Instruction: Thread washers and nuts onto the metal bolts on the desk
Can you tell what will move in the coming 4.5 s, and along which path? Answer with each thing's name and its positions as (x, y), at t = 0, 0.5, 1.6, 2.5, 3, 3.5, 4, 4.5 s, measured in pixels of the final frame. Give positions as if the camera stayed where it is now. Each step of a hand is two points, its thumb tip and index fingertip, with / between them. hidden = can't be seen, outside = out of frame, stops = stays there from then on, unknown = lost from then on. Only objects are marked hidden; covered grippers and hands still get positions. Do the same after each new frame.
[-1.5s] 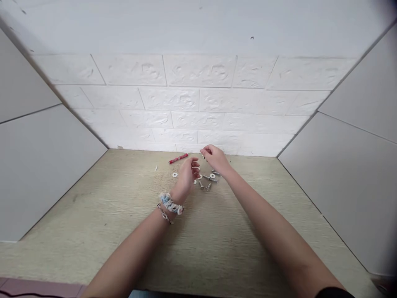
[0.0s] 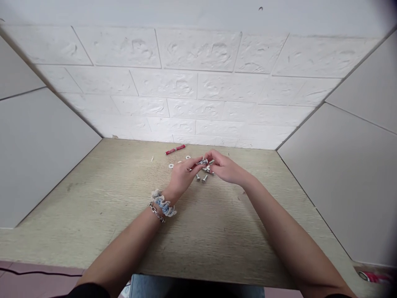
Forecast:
right hand: (208, 166)/(205, 163) (206, 160)/(209, 169) (207, 155)/(212, 172) (207, 160)/(211, 171) (208, 156)/(212, 171) (214, 150)/(211, 156) (210, 153)/(218, 171) (208, 156)/(208, 163)

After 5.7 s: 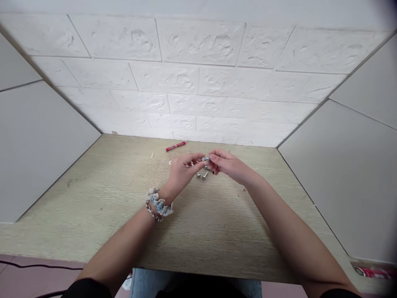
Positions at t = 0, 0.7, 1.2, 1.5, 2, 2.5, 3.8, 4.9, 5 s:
silver metal bolt: (206, 159) (208, 158) (207, 160) (207, 160) (209, 162) (206, 159) (208, 156) (204, 169) (205, 168)
left hand: (207, 163)/(205, 157) (207, 163)/(208, 158) (208, 164)/(206, 159) (207, 160)/(206, 158) (210, 165)/(210, 160) (205, 158)/(204, 160) (206, 158)/(203, 155) (206, 163)/(202, 174) (206, 163)/(202, 174)
right hand: (209, 155)/(210, 163) (213, 146)/(212, 165) (209, 155)/(210, 164) (208, 164)/(210, 159) (210, 150)/(218, 169) (208, 156)/(209, 164) (210, 153)/(211, 161) (207, 170)/(208, 170) (207, 170)/(208, 170)

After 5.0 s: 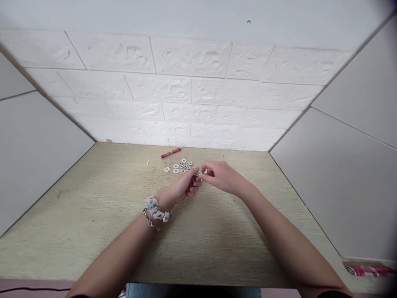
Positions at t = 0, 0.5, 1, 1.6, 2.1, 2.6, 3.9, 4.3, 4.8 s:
silver metal bolt: (200, 175) (213, 157) (222, 173) (225, 183) (229, 199) (224, 193) (214, 171) (213, 173) hidden
flat metal washer: (196, 176) (185, 171) hidden hidden hidden hidden hidden hidden hidden
left hand: (201, 169)/(197, 181) (186, 162)/(190, 169) unknown
right hand: (202, 176)/(203, 177) (218, 158)/(218, 160) (227, 173)/(232, 176) (230, 181)/(237, 185) (234, 201)/(237, 200) (228, 194)/(233, 194) (216, 173)/(217, 173) (216, 175)/(216, 174) (203, 173)/(206, 172)

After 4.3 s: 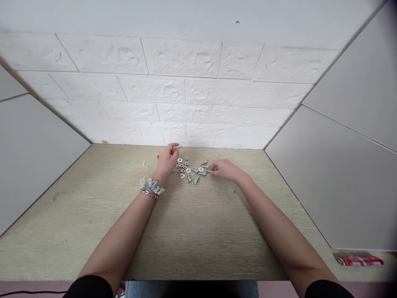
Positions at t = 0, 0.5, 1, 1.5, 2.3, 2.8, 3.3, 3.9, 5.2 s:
silver metal bolt: (194, 171) (194, 171) (194, 170) (196, 168) (195, 167) (195, 168) (195, 169) (198, 144) (201, 152)
flat metal washer: (188, 170) (188, 170) (188, 170) (188, 170) (188, 170) (189, 172) hidden hidden (195, 153)
left hand: (177, 151)/(178, 145) (180, 161)/(180, 162) (187, 172)/(189, 173) (185, 167)/(187, 168) (187, 166)/(184, 167) (187, 172)/(188, 172) (188, 172)/(187, 171) (195, 154)/(196, 155) (202, 159)/(203, 155)
right hand: (212, 174)/(212, 172) (198, 172)/(201, 171) (198, 172)/(199, 173) (198, 169)/(198, 170) (198, 169)/(197, 169) (198, 169)/(197, 169) (197, 170)/(197, 170) (201, 148)/(202, 146) (205, 156)/(202, 156)

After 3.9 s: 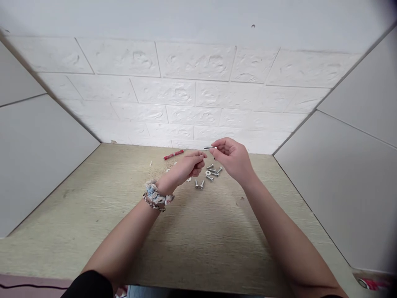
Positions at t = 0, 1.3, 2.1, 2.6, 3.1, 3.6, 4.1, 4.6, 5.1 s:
silver metal bolt: (210, 147) (212, 157) (209, 163) (207, 160) (205, 160) (205, 161) (210, 160) (204, 147) (192, 139)
left hand: (204, 157)/(205, 158) (212, 162)/(212, 158) (210, 170)/(204, 164) (213, 166)/(205, 162) (212, 167)/(210, 161) (213, 166)/(213, 162) (213, 165)/(214, 157) (205, 150)/(206, 144) (196, 144)/(193, 141)
right hand: (211, 152)/(211, 149) (215, 160)/(211, 159) (211, 165)/(207, 163) (208, 164)/(207, 158) (210, 162)/(210, 160) (208, 163)/(211, 168) (211, 159)/(208, 164) (210, 161)/(206, 166) (197, 172)/(193, 171)

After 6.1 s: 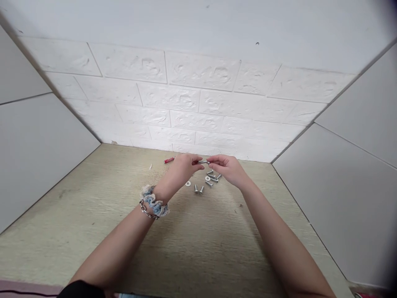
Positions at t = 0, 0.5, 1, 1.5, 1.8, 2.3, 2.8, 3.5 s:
right hand: (210, 165)/(206, 162) (209, 165)/(204, 160) (208, 163)/(206, 166) (210, 166)/(207, 158) (208, 167)/(204, 165) (208, 166)/(207, 167) (210, 164)/(212, 175) (210, 170)/(205, 162)

